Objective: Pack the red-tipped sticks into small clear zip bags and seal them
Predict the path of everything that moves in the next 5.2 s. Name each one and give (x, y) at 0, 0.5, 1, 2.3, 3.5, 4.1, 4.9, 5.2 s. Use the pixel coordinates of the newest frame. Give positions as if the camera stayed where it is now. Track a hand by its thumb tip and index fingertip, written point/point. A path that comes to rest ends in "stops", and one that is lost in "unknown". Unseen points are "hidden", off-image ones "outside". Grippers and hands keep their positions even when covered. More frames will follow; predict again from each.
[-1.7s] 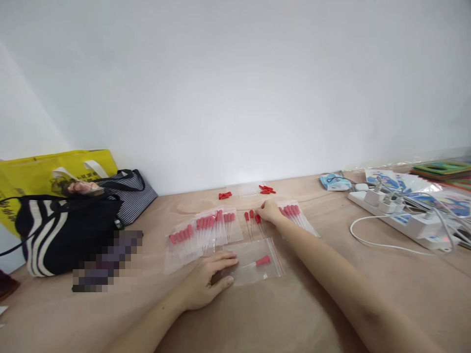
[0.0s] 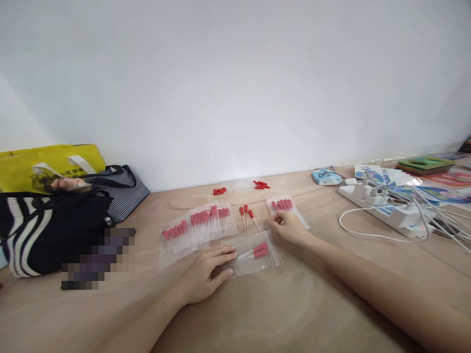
red-tipped stick: (254, 221) (268, 221) (285, 222) hidden hidden hidden hidden hidden
red-tipped stick: (246, 218) (246, 218) (246, 218) (244, 215) (259, 238) (250, 247) stops
red-tipped stick: (243, 219) (243, 219) (243, 219) (243, 219) (243, 219) (243, 219) (283, 222) (280, 222)
left hand: (232, 270)/(240, 256) (231, 272)/(239, 257) (231, 271)/(239, 255) (230, 271)/(238, 253) (231, 270)/(237, 246) (231, 271)/(239, 252) stops

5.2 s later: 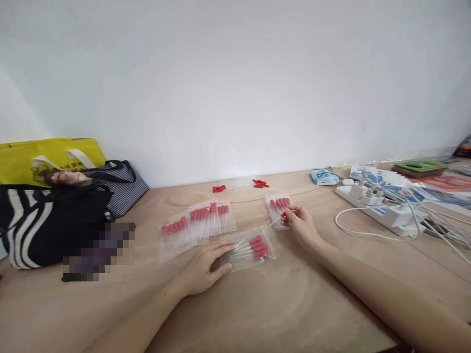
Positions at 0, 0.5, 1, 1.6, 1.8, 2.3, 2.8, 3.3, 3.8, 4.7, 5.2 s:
clear zip bag for red-tipped sticks: (249, 248) (247, 248) (248, 246) (258, 229) (256, 228) (250, 220) (252, 218) (252, 215) (252, 216) (250, 216) (248, 215)
red-tipped stick: (278, 219) (250, 238) (245, 238) hidden hidden hidden hidden hidden hidden hidden hidden
left hand: (230, 265)/(236, 247) (229, 264)/(235, 241) (228, 263)/(236, 243) (255, 254)/(260, 235) (247, 250)/(255, 232) (244, 237)/(245, 241) (240, 238)/(245, 235) (239, 229)/(242, 231) (241, 232)/(241, 234) (243, 230)/(244, 232) (244, 229)/(246, 230)
right hand: (284, 209)/(289, 209) (259, 230)/(265, 230) (264, 230)/(261, 225) (277, 233)/(281, 231) (272, 239)/(275, 230) (252, 234)/(257, 230) (269, 233)/(267, 232) (267, 225)/(266, 228) (269, 225)/(267, 229) (259, 226)/(258, 227) (250, 228)/(254, 232)

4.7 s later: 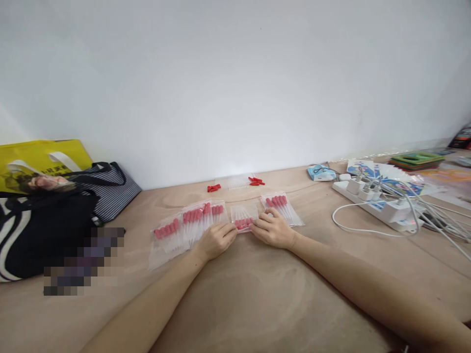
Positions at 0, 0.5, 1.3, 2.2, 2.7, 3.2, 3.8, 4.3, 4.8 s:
clear zip bag for red-tipped sticks: (244, 218) (242, 216) (241, 218) (244, 214) (259, 206) (252, 207) (244, 208) stops
zip bag of red-tipped sticks: (281, 207) (281, 207) (281, 207) (281, 207) (281, 207) (281, 207) (280, 212) (279, 211) (243, 229)
left hand: (237, 232)/(238, 235) (237, 232)/(240, 233) (235, 233)/(237, 235) (237, 234)/(239, 220) (221, 238)/(225, 234) (220, 239)/(223, 234) (246, 226)/(246, 213) (238, 235)/(242, 222) (234, 236)/(233, 216)
right hand: (253, 227)/(253, 228) (244, 230)/(249, 234) (257, 225)/(257, 228) (259, 214)/(258, 216) (276, 189)/(278, 195) unknown

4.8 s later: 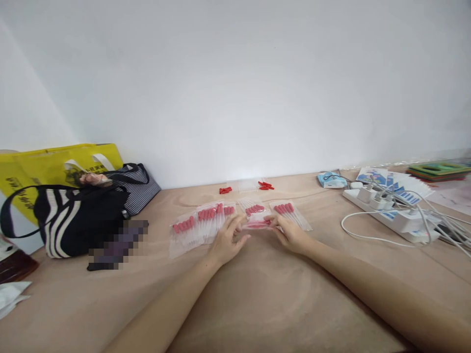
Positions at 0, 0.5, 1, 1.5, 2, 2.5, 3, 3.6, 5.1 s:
zip bag of red-tipped sticks: (258, 221) (268, 228) (267, 231) (262, 219) (259, 220) (258, 220) (257, 219) (259, 219) (254, 220)
left hand: (246, 233)/(244, 215) (256, 239)/(258, 239) (255, 242)/(261, 242) (250, 239)/(255, 240) (252, 235)/(253, 241) (252, 234)/(251, 240) (251, 235)/(252, 240) (249, 233)/(251, 238) (244, 234)/(244, 239)
right hand: (272, 225)/(273, 227) (269, 238)/(268, 232) (268, 234)/(268, 234) (270, 232)/(269, 232) (268, 230)/(267, 229) (272, 230)/(269, 228) (272, 230)/(269, 229) (277, 233)/(263, 226) (271, 232)/(270, 235)

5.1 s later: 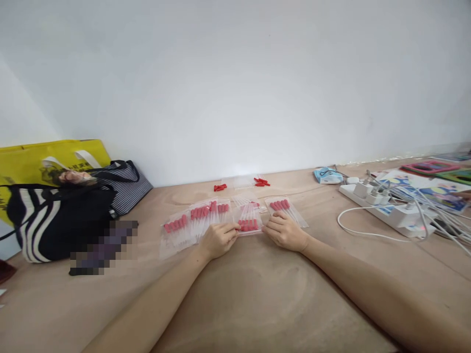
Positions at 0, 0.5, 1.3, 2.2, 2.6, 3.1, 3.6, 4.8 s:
zip bag of red-tipped sticks: (248, 219) (249, 216) (250, 219) (255, 219) (257, 209) (258, 202) stops
zip bag of red-tipped sticks: (286, 211) (286, 211) (286, 211) (286, 211) (286, 211) (287, 213) (291, 216) (256, 217)
left hand: (237, 234)/(238, 238) (254, 234)/(257, 234) (253, 234)/(253, 235) (240, 236)/(230, 240) (229, 248)/(229, 251) (230, 248)/(231, 251) (250, 219)/(250, 203) (231, 233)/(231, 212)
right hand: (266, 230)/(265, 234) (263, 230)/(264, 235) (262, 230)/(262, 234) (274, 223)/(272, 228) (273, 210)/(272, 214) (283, 199)/(287, 201) (290, 197)/(297, 201) (272, 223)/(272, 226)

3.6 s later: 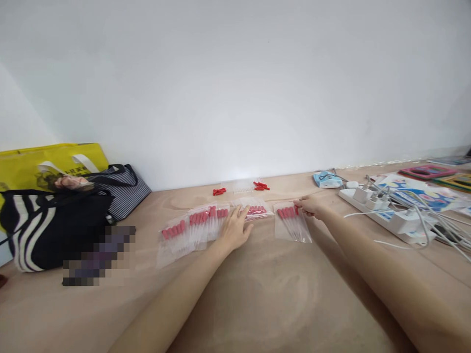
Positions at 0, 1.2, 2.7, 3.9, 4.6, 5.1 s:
zip bag of red-tipped sticks: (291, 223) (258, 228) (242, 229) stops
left hand: (249, 225)/(250, 209) (230, 240)/(231, 218) (244, 241)/(248, 241) (242, 238)/(245, 237) (239, 239)/(243, 239) (238, 241)/(242, 242)
right hand: (290, 202)/(297, 206) (272, 230)/(273, 233) (256, 239)/(256, 242) (262, 231)/(256, 234) (247, 236)/(245, 237) (256, 232)/(254, 235)

